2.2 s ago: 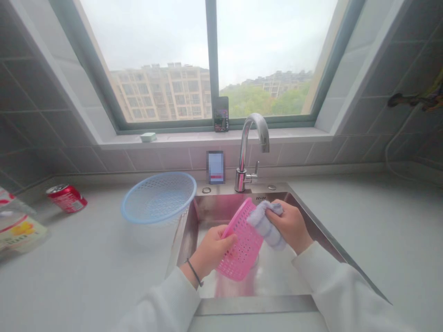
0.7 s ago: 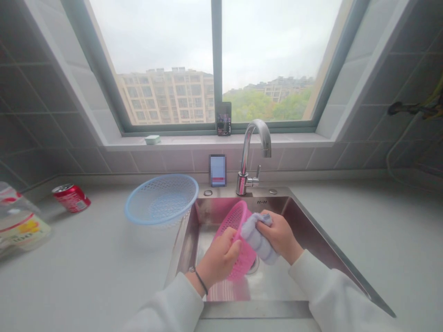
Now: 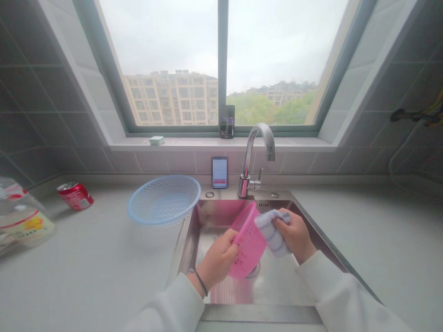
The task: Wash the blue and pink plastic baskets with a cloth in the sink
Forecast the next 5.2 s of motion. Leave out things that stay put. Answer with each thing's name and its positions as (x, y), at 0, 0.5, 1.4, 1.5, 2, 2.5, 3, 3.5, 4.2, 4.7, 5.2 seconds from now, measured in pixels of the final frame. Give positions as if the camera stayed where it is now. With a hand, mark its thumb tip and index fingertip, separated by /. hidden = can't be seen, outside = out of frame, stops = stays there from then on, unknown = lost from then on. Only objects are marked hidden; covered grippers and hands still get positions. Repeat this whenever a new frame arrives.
white striped cloth: (272, 231) (274, 227) (273, 228) (270, 228) (262, 240) (264, 239) (274, 228) (269, 238) (276, 228) (273, 232) (273, 236)
left hand: (237, 245)/(242, 245) (249, 247)/(237, 252) (250, 251)/(237, 250) (250, 251)/(237, 250) (249, 247)/(236, 249) (248, 245)/(236, 249) (239, 236)/(234, 249) (240, 237)/(234, 250) (239, 236)/(234, 250) (238, 236)/(234, 249) (239, 239)/(242, 249)
right hand: (271, 215)/(279, 224) (270, 212)/(277, 223) (270, 213)/(276, 223) (267, 215)/(275, 225) (262, 222)/(269, 230) (262, 221)/(271, 231) (272, 214)/(279, 225) (267, 222)/(274, 232) (273, 215)/(278, 225) stops

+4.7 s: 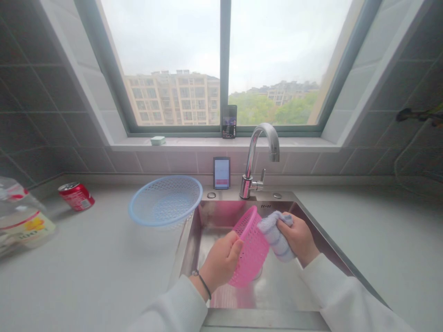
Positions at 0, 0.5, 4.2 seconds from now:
pink plastic basket: (248, 245) (246, 242) (262, 249)
white striped cloth: (276, 234) (277, 238) (292, 222)
left hand: (241, 239)/(236, 252) (242, 242)/(245, 252) (239, 250)/(232, 222)
right hand: (274, 218)/(280, 228) (275, 220)/(280, 230) (296, 204)/(289, 211)

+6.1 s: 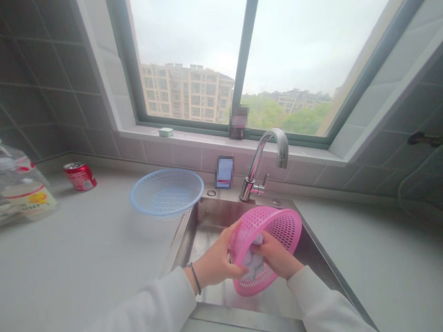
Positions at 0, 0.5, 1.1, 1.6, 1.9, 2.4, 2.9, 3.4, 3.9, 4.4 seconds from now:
white striped cloth: (252, 259) (254, 261) (251, 252) (260, 238) (249, 267) (250, 272) (249, 270) (256, 242) (254, 245) (248, 270)
left hand: (246, 274)/(241, 222) (253, 280)/(241, 218) (251, 274)/(240, 217) (252, 270)/(242, 220) (247, 264)/(239, 220) (245, 265)/(241, 221) (245, 268)/(242, 223) (247, 264)/(242, 222) stops
right hand: (247, 246)/(243, 235) (242, 248)/(238, 238) (245, 243)/(241, 232) (258, 227)/(256, 220) (241, 256)/(236, 245) (242, 261)/(237, 250) (240, 258)/(234, 247) (255, 229)/(248, 223) (252, 234)/(248, 226) (241, 261)/(234, 252)

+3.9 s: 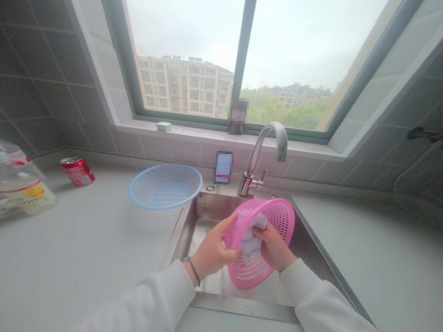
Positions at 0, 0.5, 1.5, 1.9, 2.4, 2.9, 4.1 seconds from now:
pink plastic basket: (259, 241) (257, 239) (263, 242) (261, 236) (262, 236) (267, 233) (259, 234)
white striped cloth: (252, 238) (245, 262) (257, 230) (247, 259) (246, 268) (251, 250) hidden
left hand: (243, 253)/(238, 215) (243, 254)/(237, 215) (246, 256)/(240, 216) (245, 260)/(243, 219) (246, 264)/(243, 221) (247, 264)/(237, 214) (243, 265)/(236, 213)
right hand: (250, 227)/(246, 219) (239, 253)/(232, 245) (258, 220)/(254, 212) (241, 241)/(237, 231) (238, 249)/(232, 233) (247, 232)/(241, 225) unknown

